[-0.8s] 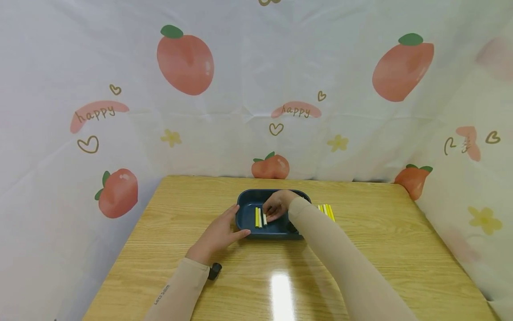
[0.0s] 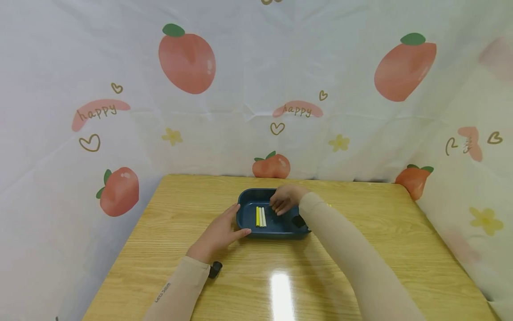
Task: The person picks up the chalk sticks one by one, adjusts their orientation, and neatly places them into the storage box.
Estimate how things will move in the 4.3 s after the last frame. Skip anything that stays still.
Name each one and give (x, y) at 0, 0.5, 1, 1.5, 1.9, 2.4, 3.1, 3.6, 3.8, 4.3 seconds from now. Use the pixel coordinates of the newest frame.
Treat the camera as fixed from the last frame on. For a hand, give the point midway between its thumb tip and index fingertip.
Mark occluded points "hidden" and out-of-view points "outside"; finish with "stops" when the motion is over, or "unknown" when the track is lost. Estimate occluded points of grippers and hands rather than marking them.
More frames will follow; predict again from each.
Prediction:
right hand: (267, 206) (280, 199) (294, 199) (306, 199) (317, 204) (326, 209) (332, 210) (332, 211) stops

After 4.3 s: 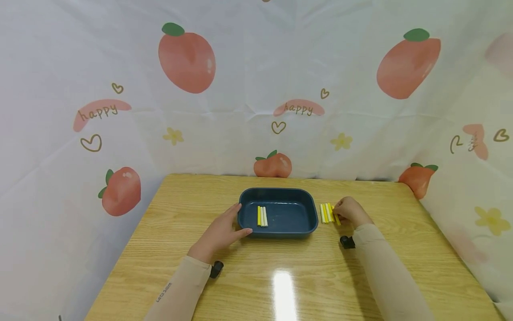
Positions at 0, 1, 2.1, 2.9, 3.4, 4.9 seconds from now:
yellow chalk stick: (336, 215) (339, 209) (321, 191) (291, 191) (279, 198) (271, 214)
right hand: (334, 214) (337, 206) (318, 188) (290, 188) (276, 195) (266, 213)

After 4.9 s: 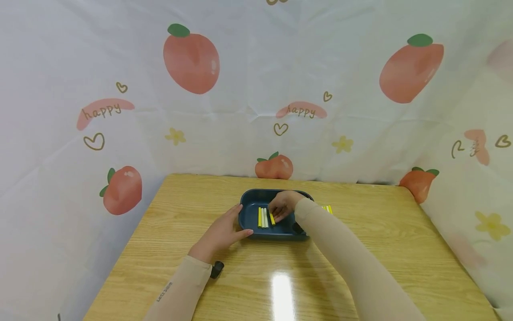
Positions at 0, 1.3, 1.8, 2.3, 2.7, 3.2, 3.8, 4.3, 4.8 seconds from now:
right hand: (267, 214) (280, 207) (298, 203) (311, 207) (322, 209) (334, 212) stops

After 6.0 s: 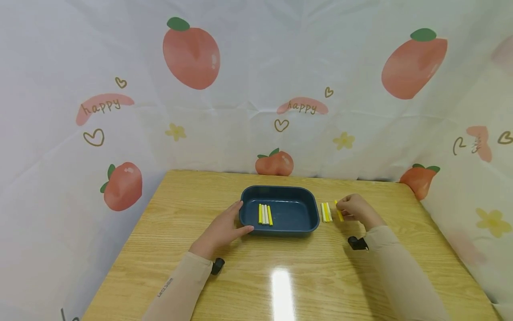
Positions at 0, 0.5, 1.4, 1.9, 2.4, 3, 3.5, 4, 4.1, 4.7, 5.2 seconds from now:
yellow chalk stick: (339, 210) (339, 205) (325, 197) (308, 194) (293, 194) (280, 201) (276, 208) (275, 212) stops
right hand: (337, 208) (336, 202) (320, 192) (305, 191) (292, 191) (276, 199) (271, 207) (270, 210) (269, 211) (270, 211) (279, 204)

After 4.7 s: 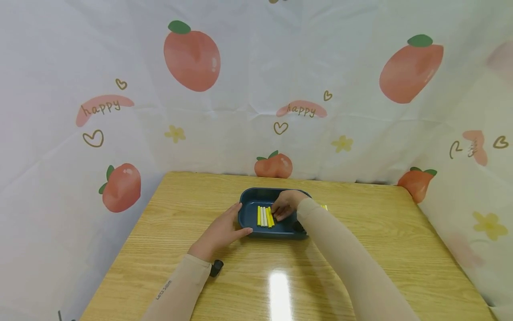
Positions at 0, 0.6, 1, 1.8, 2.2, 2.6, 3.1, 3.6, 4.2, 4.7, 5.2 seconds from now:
white chalk stick: (326, 208) (326, 208) (326, 208) (326, 208) (326, 208) (326, 208) (326, 208) (330, 215) (332, 216) (334, 219) (337, 221)
right hand: (269, 214) (277, 206) (290, 206) (313, 208) (326, 209) (327, 210) (328, 208) (327, 211) (327, 214) stops

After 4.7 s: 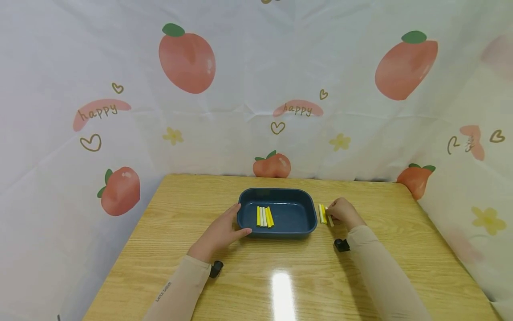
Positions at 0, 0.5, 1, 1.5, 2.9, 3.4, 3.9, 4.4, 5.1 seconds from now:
white chalk stick: (329, 217) (331, 218) (334, 217) (335, 214) (315, 201) (302, 199) (291, 198) (282, 202) (277, 211)
right hand: (327, 214) (329, 215) (334, 216) (333, 212) (317, 196) (305, 194) (291, 194) (280, 199) (273, 209)

